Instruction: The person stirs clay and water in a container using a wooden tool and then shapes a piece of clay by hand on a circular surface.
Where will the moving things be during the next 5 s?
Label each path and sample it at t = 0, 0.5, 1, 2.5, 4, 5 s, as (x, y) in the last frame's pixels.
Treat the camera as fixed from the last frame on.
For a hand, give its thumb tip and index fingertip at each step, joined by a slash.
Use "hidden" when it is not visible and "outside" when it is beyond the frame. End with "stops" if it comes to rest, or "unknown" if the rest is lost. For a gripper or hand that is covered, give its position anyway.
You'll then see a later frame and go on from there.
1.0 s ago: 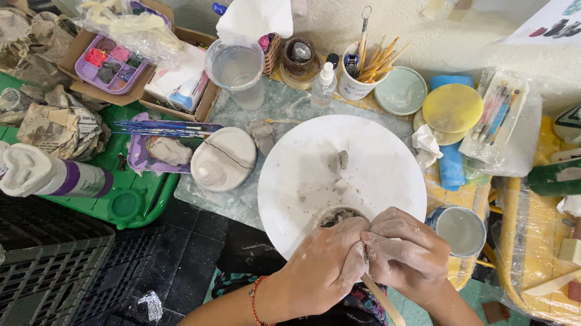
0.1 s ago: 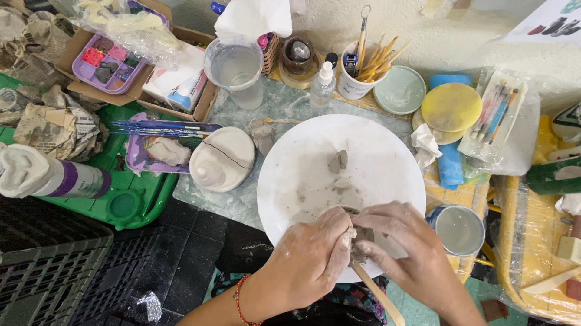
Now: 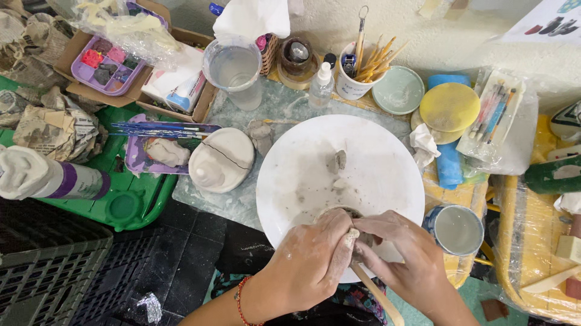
wooden stirring tool: (374, 291) (372, 289) (372, 292) (361, 296) (381, 253) (406, 244)
small round container of gray clay: (349, 219) (349, 219) (349, 219) (349, 219) (341, 218) (334, 219)
left hand: (354, 238)/(347, 237) (352, 238)/(346, 238) (352, 241)/(346, 233) (362, 240)/(352, 253) (359, 264)/(335, 194) (352, 266)/(344, 200)
right hand: (355, 244)/(363, 223) (361, 242)/(367, 228) (356, 241)/(363, 230) (358, 253)/(363, 244) (498, 278)/(444, 293) (479, 271)/(453, 283)

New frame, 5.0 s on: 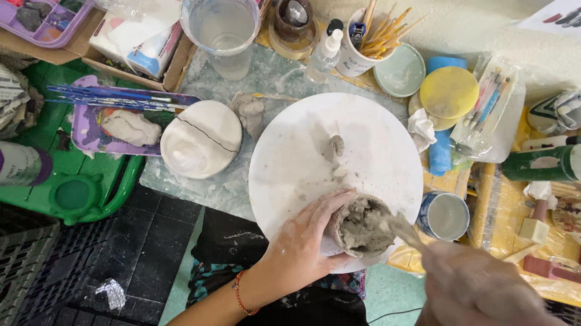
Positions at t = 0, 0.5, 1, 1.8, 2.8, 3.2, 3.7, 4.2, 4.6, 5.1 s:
wooden stirring tool: (408, 235) (381, 220) (376, 221) (396, 220) (377, 217) (385, 232) (394, 248) (383, 229) (388, 244) (391, 243)
left hand: (352, 259)/(350, 191) (357, 262)/(352, 195) (358, 258)/(346, 191) (363, 250)/(347, 186) (359, 255)/(349, 190) (360, 255)/(349, 191) (361, 259)/(354, 190) (356, 257)/(354, 190) (362, 255)/(358, 190) (356, 258)/(359, 192)
right hand: (490, 268)/(451, 272) (467, 271)/(432, 275) (442, 246)/(429, 261) (421, 235)/(398, 234) (408, 233)/(410, 251) (436, 244)/(418, 263) (402, 252)/(404, 252) (427, 263)/(396, 226) (428, 284)/(393, 239) (413, 255)/(400, 244)

